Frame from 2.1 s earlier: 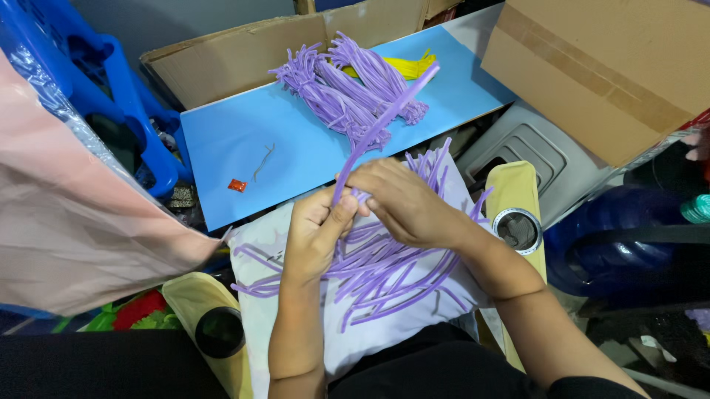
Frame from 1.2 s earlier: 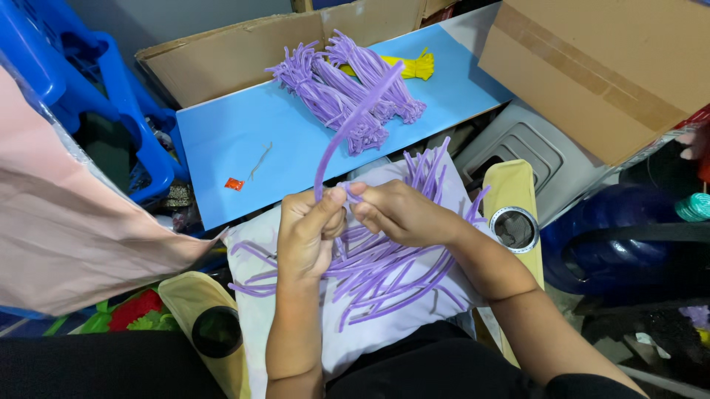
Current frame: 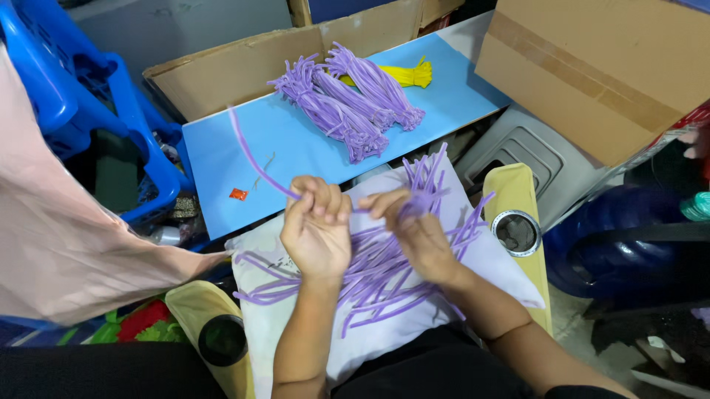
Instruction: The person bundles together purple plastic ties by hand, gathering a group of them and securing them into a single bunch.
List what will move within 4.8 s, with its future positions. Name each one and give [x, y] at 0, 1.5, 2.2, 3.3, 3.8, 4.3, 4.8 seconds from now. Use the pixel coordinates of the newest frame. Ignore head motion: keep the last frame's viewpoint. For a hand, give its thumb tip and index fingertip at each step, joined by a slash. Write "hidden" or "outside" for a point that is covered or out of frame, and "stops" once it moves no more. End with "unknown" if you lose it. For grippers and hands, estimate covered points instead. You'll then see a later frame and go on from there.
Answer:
long purple pipe cleaner: [288, 193] [337, 154] [322, 172] [273, 223] [281, 232] [271, 235] [275, 235]
folded purple pipe cleaner: [415, 206] [323, 186] [313, 202] [330, 138] [347, 230] hidden hidden
left hand: [309, 195]/[309, 189] [327, 148]/[341, 131] [291, 159]/[306, 158] [188, 213]/[186, 220] [214, 232]/[209, 238] [200, 240]/[197, 247] [207, 237]/[206, 244]
right hand: [407, 215]/[387, 231] [340, 184]/[350, 203] [331, 201]/[343, 219] [343, 162]/[330, 182] [376, 270]/[348, 214] [414, 321]/[406, 281] [381, 283]/[385, 281]

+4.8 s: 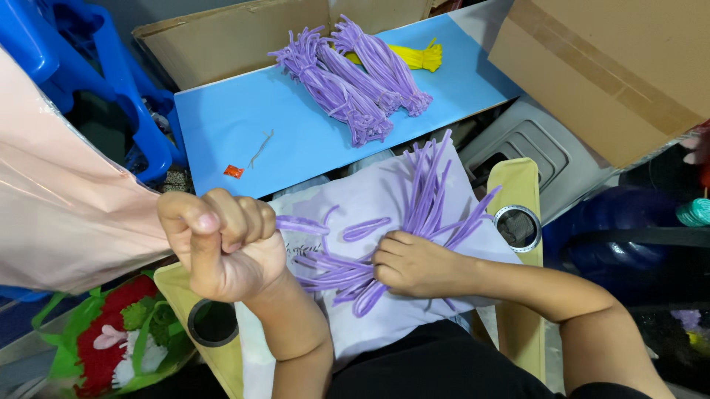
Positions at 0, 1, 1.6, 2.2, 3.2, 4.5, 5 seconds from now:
long purple pipe cleaner: [284, 223] [197, 270] [241, 227] [307, 180] [301, 201] [327, 178] [307, 171]
loose bunch of purple pipe cleaners: [402, 253] [375, 204] [328, 119] [356, 117] stops
folded purple pipe cleaner: hidden hidden hidden [325, 160] [330, 187] [356, 190] [356, 187]
left hand: [210, 222]/[209, 230] [68, 336]/[71, 347] [153, 246]/[149, 256] [245, 143]/[257, 121] [194, 168]/[223, 165] [367, 188]/[365, 201] [350, 174]/[354, 193]
right hand: [382, 273]/[386, 272] [383, 201]/[390, 210] [313, 145]/[316, 112] [326, 170]/[315, 168] [333, 202]/[326, 217] [364, 179]/[360, 172] [354, 189]/[356, 189]

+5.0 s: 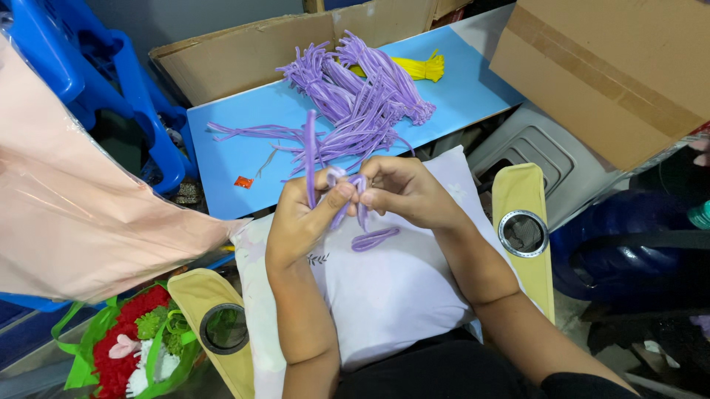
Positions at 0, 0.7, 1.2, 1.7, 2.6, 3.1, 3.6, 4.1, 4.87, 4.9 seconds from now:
long purple pipe cleaner: [311, 183] [286, 194] [273, 194] [282, 190] [234, 201] [246, 215] [246, 239] [320, 213] [344, 224] [344, 224]
folded purple pipe cleaner: [357, 197] [337, 193] [344, 203] [334, 206] [321, 217] [329, 230] [338, 245] [349, 262] [343, 288] [342, 288]
left hand: [351, 185]/[356, 202] [304, 171]/[350, 151] [283, 177]/[336, 170] [297, 171]/[346, 173] [241, 186]/[290, 188] [204, 223]/[235, 181] [132, 255]/[171, 234] [306, 181]/[332, 192] [337, 185]/[370, 201] [338, 185]/[370, 202]
right hand: [355, 199]/[357, 198] [350, 191]/[348, 198] [338, 221]/[350, 192] [338, 209]/[333, 230] [331, 217]/[347, 241] [325, 236]/[342, 252] [331, 248]/[346, 263] [350, 173]/[336, 137] [358, 177]/[334, 156] [358, 178]/[334, 155]

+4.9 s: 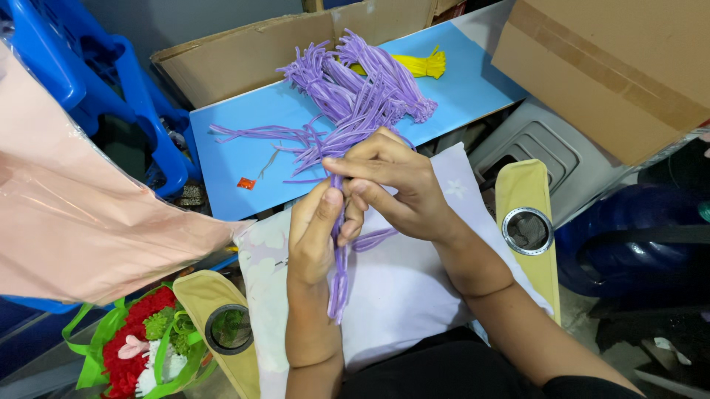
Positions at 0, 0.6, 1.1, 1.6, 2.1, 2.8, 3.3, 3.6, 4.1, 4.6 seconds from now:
long purple pipe cleaner: [338, 227] [308, 227] [283, 225] [256, 238] [298, 240] [322, 230] [286, 240] [272, 237] [325, 155] [340, 151]
folded purple pipe cleaner: [338, 290] [337, 275] hidden hidden hidden [349, 262] hidden hidden hidden hidden
left hand: [332, 188]/[366, 204] [246, 173]/[277, 189] [195, 192]/[224, 201] [157, 231]/[180, 241] [225, 206]/[258, 215] [283, 180]/[315, 198] [196, 209]/[226, 218] [171, 226]/[199, 225] [342, 186]/[366, 161] [345, 166]/[367, 174]
right hand: [351, 181]/[327, 159] [327, 203]/[313, 222] [319, 242]/[321, 250] [328, 247]/[316, 250] [324, 254]/[323, 243] [317, 237]/[316, 247] [319, 260]/[339, 271] [326, 251]/[347, 263] [358, 180]/[339, 192] [338, 214]/[336, 191]

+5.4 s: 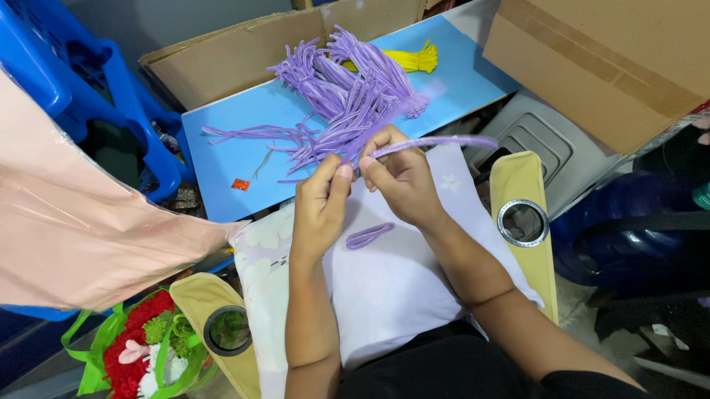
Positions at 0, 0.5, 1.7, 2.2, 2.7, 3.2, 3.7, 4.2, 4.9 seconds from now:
long purple pipe cleaner: [353, 158] [338, 151] [323, 147] [336, 156] [337, 159] [339, 158] [343, 159] [345, 155] [351, 159]
folded purple pipe cleaner: [368, 235] [368, 235] [370, 152] [356, 158] [355, 163] [359, 160] [361, 155] [368, 154] [363, 159]
left hand: [344, 166]/[353, 184] [336, 156]/[358, 159] [332, 154]/[344, 145] [354, 167]/[349, 171] [354, 168]/[349, 175] [350, 164]/[348, 170] [351, 165]/[352, 170] [360, 164]/[356, 162] [359, 176]/[357, 170]
right hand: [363, 157]/[365, 161] [369, 141]/[364, 143] [377, 158]/[367, 162] [366, 163]/[362, 178] [362, 168]/[361, 167] [380, 149]/[370, 147] [388, 149]/[363, 133] [369, 158]/[352, 151] [371, 156]/[360, 138]

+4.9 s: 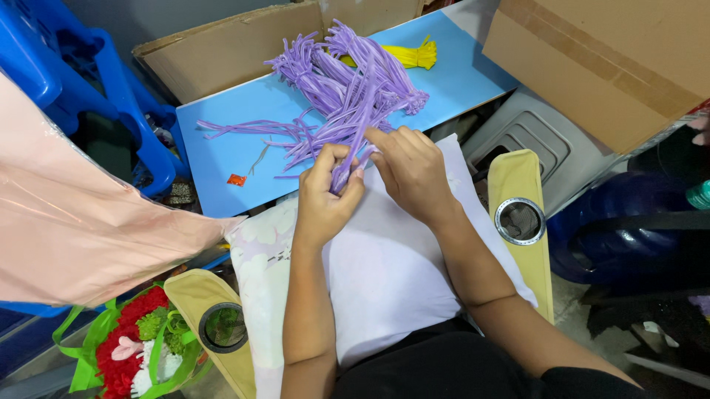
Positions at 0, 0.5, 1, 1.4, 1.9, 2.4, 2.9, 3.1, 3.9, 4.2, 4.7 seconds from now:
long purple pipe cleaner: [351, 155] [351, 156] [358, 158] [361, 161] [372, 148] [370, 144] [357, 157] [348, 153] [293, 171] [315, 169] [303, 184]
folded purple pipe cleaner: [365, 155] [382, 174] [400, 157] [399, 162] [374, 156] [382, 149] [365, 155] [358, 158] [355, 210] [353, 230] [348, 239]
left hand: [359, 172]/[356, 165] [335, 162]/[347, 160] [347, 173]/[354, 153] [354, 174]/[369, 159] [356, 162]/[363, 154] [353, 160]/[372, 137] [363, 168]/[378, 156] [361, 163]/[383, 158] [296, 170]/[321, 168] [334, 174]/[346, 174] [318, 184]/[347, 176]
right hand: [371, 152]/[361, 134] [396, 164]/[385, 175] [422, 157]/[402, 158] [413, 163]/[400, 167] [379, 156]/[377, 169] [387, 159]/[382, 160] [360, 175]/[358, 182] [357, 178]/[363, 188] [348, 194]/[346, 190] [348, 207]/[333, 193] [337, 207]/[329, 207]

